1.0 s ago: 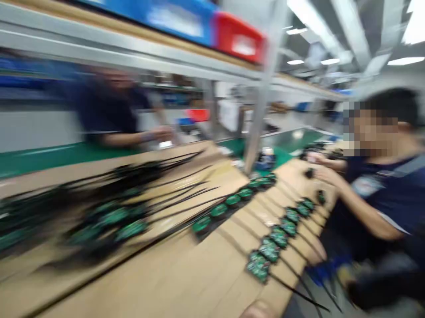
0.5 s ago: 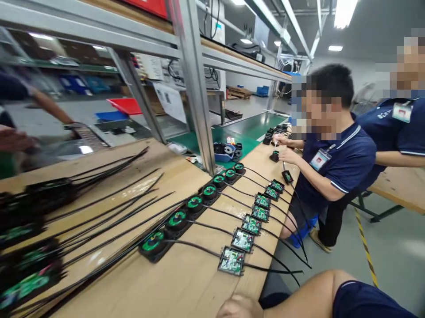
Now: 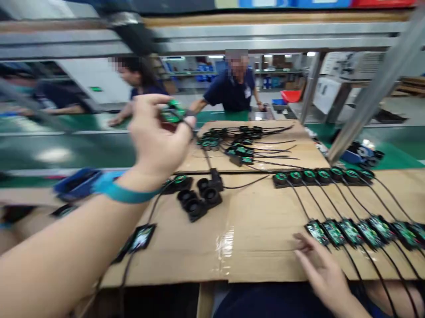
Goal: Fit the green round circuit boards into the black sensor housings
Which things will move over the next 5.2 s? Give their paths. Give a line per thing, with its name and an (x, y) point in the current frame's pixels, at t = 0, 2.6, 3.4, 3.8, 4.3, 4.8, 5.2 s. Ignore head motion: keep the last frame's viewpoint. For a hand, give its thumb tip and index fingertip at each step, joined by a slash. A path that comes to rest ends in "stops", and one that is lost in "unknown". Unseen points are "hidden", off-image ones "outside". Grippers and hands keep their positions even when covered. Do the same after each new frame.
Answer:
green round circuit board unit with cable and control box: (174, 112) (255, 195) (246, 195) (242, 196) (240, 195) (236, 203) (237, 202)
black sensor housing: (212, 197) (235, 193) (241, 199) (237, 201) (235, 200) (234, 209) (242, 207)
left hand: (191, 117)/(162, 98) (245, 193)/(239, 184) (245, 199)/(242, 189) (246, 200)/(241, 189) (221, 187)/(222, 180) (215, 187)/(225, 182) (242, 211)/(243, 198)
right hand: (301, 253)/(300, 233) (250, 201)/(250, 199) (243, 200)/(247, 187) (239, 205)/(242, 189) (237, 202)/(238, 194) (233, 213)/(235, 202) (278, 253)/(271, 216)

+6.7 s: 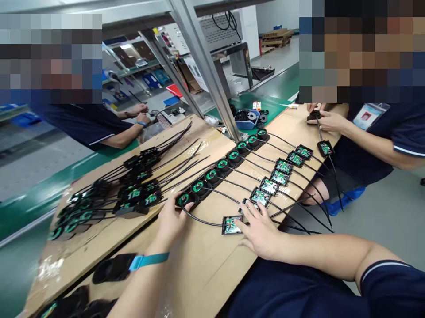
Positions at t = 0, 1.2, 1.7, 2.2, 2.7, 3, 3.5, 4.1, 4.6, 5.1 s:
green round circuit board unit with cable and control box: (184, 200) (187, 190) (189, 188) (190, 187) (196, 186) (193, 189) (167, 200) stops
black sensor housing: (185, 204) (187, 193) (190, 190) (191, 190) (197, 190) (191, 195) (132, 223) stops
green round circuit board unit with cable and control box: hidden hidden hidden hidden hidden hidden hidden (56, 228) (27, 238) hidden
black sensor housing: (114, 268) (114, 268) (114, 268) (114, 268) (114, 268) (114, 268) (111, 262) (134, 245) (137, 245) (139, 246)
assembled black housing with green board and cable: (262, 134) hidden (262, 125) (269, 123) stops
assembled black housing with green board and cable: (252, 140) (256, 135) (259, 133) stops
left hand: (191, 201)/(183, 192) (199, 195)/(183, 187) (198, 195)/(181, 188) (199, 194)/(183, 188) (206, 189)/(189, 182) (204, 199)/(184, 187) (135, 259)/(116, 258) (138, 255)/(120, 248) (138, 253)/(121, 250) (140, 248)/(126, 248)
right hand: (237, 244)/(236, 221) (258, 139)/(260, 134) (261, 139)/(264, 132) (252, 159)/(252, 143) (268, 218)/(254, 212) (267, 219)/(254, 214) (198, 230)/(181, 218) (63, 233)/(63, 224) (37, 241)/(15, 231) unknown

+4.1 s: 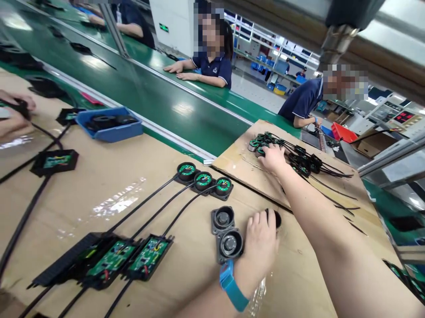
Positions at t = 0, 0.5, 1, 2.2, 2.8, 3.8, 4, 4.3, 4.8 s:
green round circuit board unit with cable and control box: (262, 151) (266, 151) hidden (316, 259) (300, 252) (302, 242) (293, 243) (300, 249) (300, 256)
black sensor housing: (273, 218) (275, 222) (271, 221) (290, 245) (292, 253) (293, 246) (286, 247) (295, 255) (304, 263)
left hand: (272, 231)/(274, 212) (273, 230)/(275, 216) (279, 232)/(274, 216) (294, 252)/(301, 236) (286, 251)/(303, 239) (290, 253)/(280, 214) (287, 251)/(279, 215) (288, 239)/(281, 221) (300, 266)/(295, 244)
right hand: (260, 157)/(263, 152) (264, 155)/(268, 142) unknown

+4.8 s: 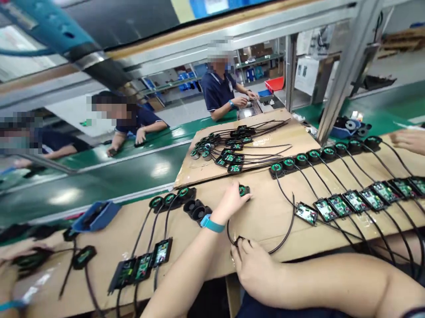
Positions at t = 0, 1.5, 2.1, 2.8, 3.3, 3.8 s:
green round circuit board unit with cable and control box: (242, 190) (137, 209) (122, 209) (133, 210) stops
black sensor housing: (245, 192) (142, 212) (129, 207) (139, 212) stops
green round circuit board unit with cable and control box: hidden hidden hidden (196, 154) (203, 158) (191, 172)
left hand: (250, 195)/(242, 187) (147, 210)/(137, 210) (134, 205)/(131, 210) (191, 166)/(186, 156) (206, 159)/(204, 156) (197, 181)/(198, 165)
right hand: (242, 266)/(233, 250) (253, 211)/(253, 213) (253, 210)/(253, 214) (254, 210)/(253, 214) (254, 211)/(252, 213) (236, 227)/(240, 189)

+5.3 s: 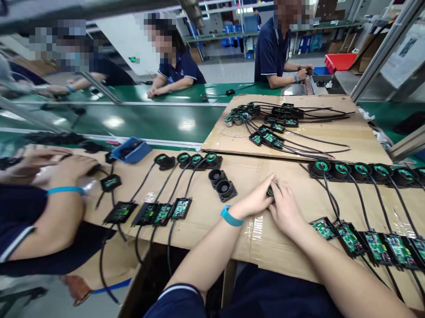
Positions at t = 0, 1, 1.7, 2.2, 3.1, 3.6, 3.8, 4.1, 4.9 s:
green round circuit board unit with cable and control box: (272, 190) (284, 192) (277, 190) (275, 190) (277, 189) (277, 190) (278, 189) (277, 190) (275, 186)
black sensor housing: (226, 190) (261, 177) (270, 190) (269, 193) (272, 189) (272, 192) (273, 191) (272, 194) (270, 190)
left hand: (271, 196)/(277, 174) (269, 181)/(260, 167) (275, 194)/(277, 182) (276, 196)/(280, 184) (274, 193)/(276, 184) (269, 193)/(276, 184) (269, 194)/(276, 184) (272, 196)/(278, 186) (276, 194)/(275, 181)
right hand: (270, 202)/(269, 183) (281, 196)/(282, 182) (277, 197)/(278, 180) (276, 195)/(276, 183) (273, 194)/(278, 179) (274, 195)/(277, 179) (274, 195)/(278, 182) (273, 197)/(275, 183) (287, 195)/(281, 195)

